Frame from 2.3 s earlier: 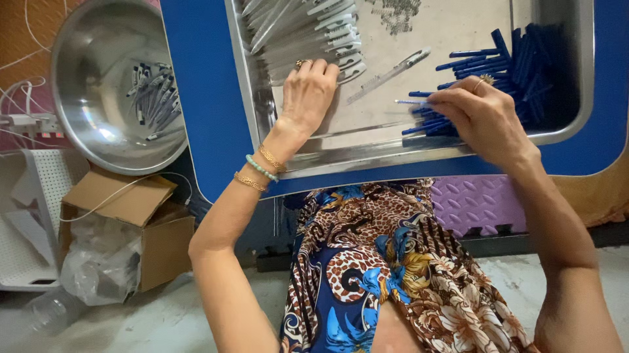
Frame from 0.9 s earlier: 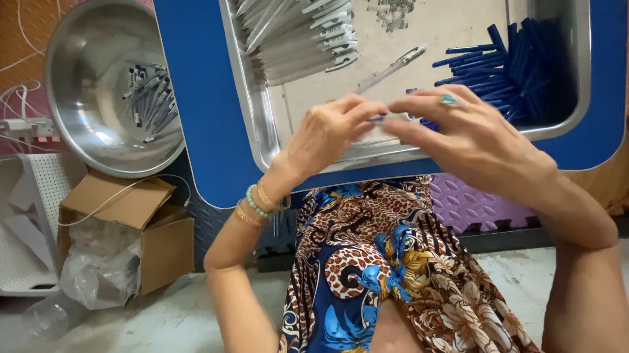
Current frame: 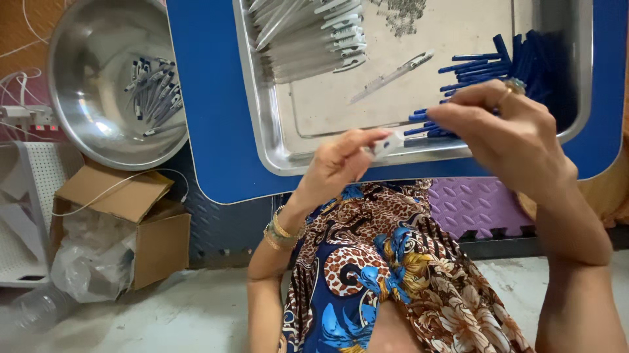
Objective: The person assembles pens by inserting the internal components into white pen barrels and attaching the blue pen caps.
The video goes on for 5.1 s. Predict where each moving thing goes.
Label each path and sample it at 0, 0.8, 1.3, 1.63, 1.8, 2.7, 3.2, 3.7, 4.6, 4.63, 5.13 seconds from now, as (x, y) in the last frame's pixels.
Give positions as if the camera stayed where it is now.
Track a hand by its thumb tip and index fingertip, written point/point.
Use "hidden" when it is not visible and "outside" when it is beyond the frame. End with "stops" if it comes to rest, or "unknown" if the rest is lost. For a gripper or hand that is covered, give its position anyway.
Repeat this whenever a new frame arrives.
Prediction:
white and clear pen barrel: (381, 146) (388, 158) (388, 157) (391, 160) (391, 160) (305, 154) (141, 121) (159, 114) (168, 112) stops
blue pen cap tube: (425, 117) (421, 148) (433, 124) (426, 130) (429, 129) hidden hidden hidden hidden hidden hidden
white and clear pen barrel: (393, 76) (393, 76) (393, 76) (393, 76) (393, 76) (393, 76) (393, 77) (456, 35) (587, 7) (588, 7) (571, 7)
left hand: (367, 156)/(385, 135) (376, 163)/(397, 146) (376, 159)/(401, 143) (379, 161)/(401, 145) (380, 161)/(402, 145) (312, 162)/(322, 167) (149, 125)/(149, 119) (164, 120)/(155, 109) (168, 122)/(171, 125) (168, 122)/(171, 125) (163, 122)/(160, 116)
right hand: (448, 119)/(436, 113) (464, 144)/(437, 147) (439, 115)/(446, 103) (423, 131)/(428, 112) (422, 136)/(441, 117) (477, 114)/(500, 68) (431, 80)/(417, 55) (486, 67)/(488, 44) (602, 80)/(593, 62) (606, 80)/(595, 59) (608, 68)/(609, 45)

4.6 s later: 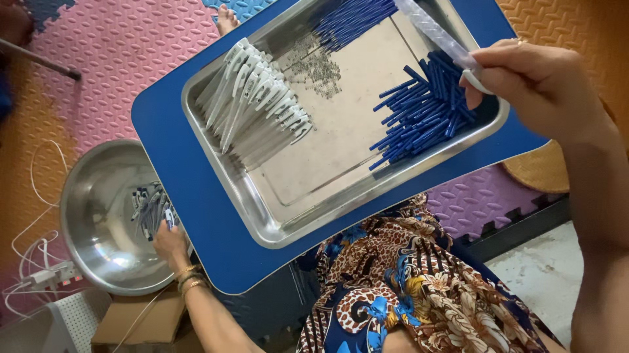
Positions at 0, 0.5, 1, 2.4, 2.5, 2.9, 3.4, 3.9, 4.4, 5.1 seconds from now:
white and clear pen barrel: (438, 35) (430, 38) (360, 138) (318, 191) (318, 189) (322, 185) (329, 188) (320, 190) (323, 186) (325, 187)
blue pen cap tube: hidden hidden hidden hidden hidden hidden hidden hidden (392, 96) (363, 119)
left hand: (172, 227)/(175, 229) (168, 229)/(164, 225) (176, 198)/(170, 191) (322, 198)/(317, 173) (321, 197)/(316, 173) (321, 197)/(318, 172) (329, 202)/(324, 176) (327, 203)/(315, 176) (321, 200)/(322, 174) (322, 200)/(326, 173)
right hand: (483, 77)/(467, 65) (481, 66)/(473, 51) (414, 134)/(408, 121) unknown

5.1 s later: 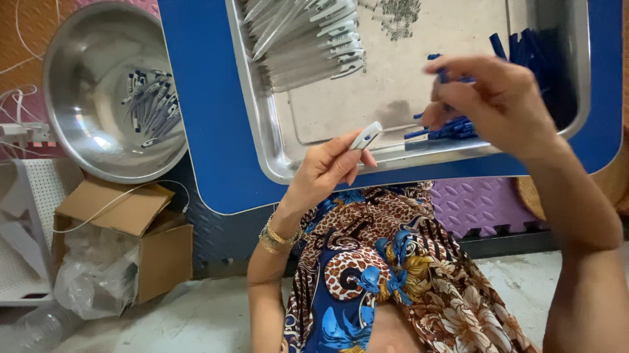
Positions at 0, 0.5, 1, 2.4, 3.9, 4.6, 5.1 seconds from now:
blue pen cap tube: (443, 80) (398, 132) (412, 126) (365, 133) hidden hidden hidden
thin blue ink refill: hidden hidden hidden hidden (457, 0) (459, 55) (461, 68)
left hand: (355, 156)/(369, 128) (363, 160)/(376, 134) (365, 163)/(380, 137) (336, 155)/(360, 144) (385, 49)/(390, 45) (395, 25)/(395, 23) (406, 60)/(408, 60)
right hand: (443, 92)/(429, 72) (415, 131)/(397, 126) (414, 140)/(402, 120) (439, 120)/(432, 96) (494, 20)/(483, 6) (478, 75)/(472, 63) (479, 86)/(475, 75)

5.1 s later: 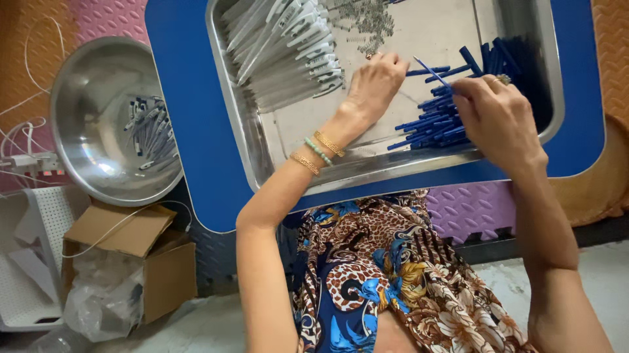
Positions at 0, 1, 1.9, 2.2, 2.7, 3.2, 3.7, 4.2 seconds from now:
thin blue ink refill: (439, 78) (409, 103) (405, 105) (398, 118) (395, 112) (394, 114) (395, 116) (379, 124)
small metal spring: (405, 67) (385, 81) (383, 86) (382, 98) (373, 97) (369, 112) hidden hidden
white and clear pen barrel: hidden hidden hidden hidden (325, 91) (334, 118) (340, 123) (354, 132)
left hand: (390, 73)/(392, 72) (378, 74)/(376, 65) (379, 79)/(374, 74) (394, 107)/(387, 94) (315, 100)/(316, 93) (332, 124)/(333, 114) (336, 128)/(338, 120) (351, 136)/(360, 122)
right hand: (458, 95)/(454, 85) (426, 122)/(424, 110) (422, 122)/(418, 111) (411, 130)/(403, 126) (413, 122)/(407, 118) (422, 118)/(412, 113) (438, 116)/(414, 108) (388, 131)/(373, 115)

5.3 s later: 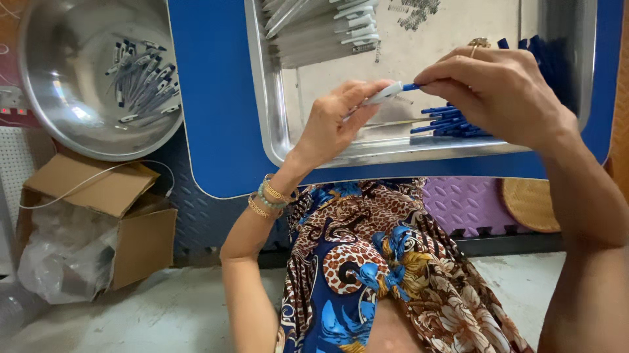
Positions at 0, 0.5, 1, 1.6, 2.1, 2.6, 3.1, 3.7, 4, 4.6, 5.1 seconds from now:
white and clear pen barrel: (371, 100) (378, 104) (375, 106) (376, 108) (376, 107) (379, 104) (382, 111) (386, 120) (388, 122) (392, 122) (391, 117)
blue pen cap tube: (415, 86) (416, 92) (440, 77) (439, 83) (437, 81) (432, 79) (424, 96) (431, 107) hidden hidden hidden
left hand: (377, 108)/(388, 81) (379, 116)/(391, 90) (376, 122)/(380, 95) (377, 125)/(382, 100) (377, 125)/(379, 97) (381, 121)/(383, 95) (381, 126)/(384, 104) (385, 139)/(385, 116) (387, 139)/(389, 117) (388, 134)/(393, 115) (386, 126)/(392, 109)
right hand: (427, 88)/(421, 79) (424, 95)/(416, 86) (451, 70)/(442, 55) (439, 73)/(462, 65) (439, 69)/(457, 60) (445, 80)/(452, 69) (419, 93)/(424, 89) (429, 107)/(426, 101) (426, 106)/(423, 107) (427, 107)/(426, 110) (425, 95)/(428, 101)

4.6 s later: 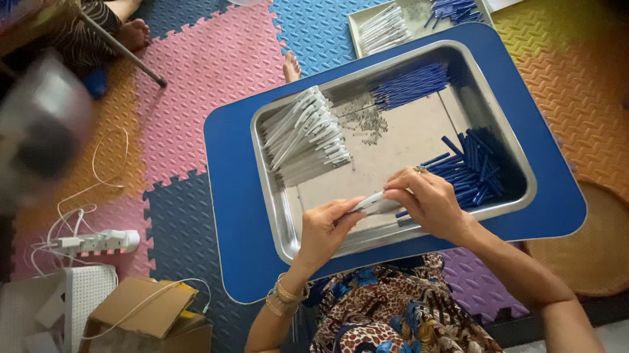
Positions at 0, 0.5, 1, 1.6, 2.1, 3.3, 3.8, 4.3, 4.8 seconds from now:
white and clear pen barrel: (364, 204) (364, 200) (355, 191) (362, 194) (356, 192) (361, 194) (362, 197) (352, 202) (356, 208)
blue pen cap tube: hidden hidden hidden (392, 179) (385, 173) (395, 178) (392, 184) (410, 176) (396, 186)
left hand: (363, 213)/(363, 199) (362, 208)/(362, 195) (362, 203)/(359, 188) (364, 205)/(362, 187) (363, 203)/(356, 186) (363, 208)/(359, 190) (364, 208)/(359, 194) (355, 212)/(352, 197) (366, 216)/(366, 192)
right hand: (386, 189)/(387, 191) (381, 181)/(389, 185) (378, 178)/(377, 172) (392, 166)/(408, 181) (392, 175)/(388, 171) (401, 166)/(409, 168) (391, 179)/(397, 178) (445, 160)/(445, 157) (421, 165)/(420, 169)

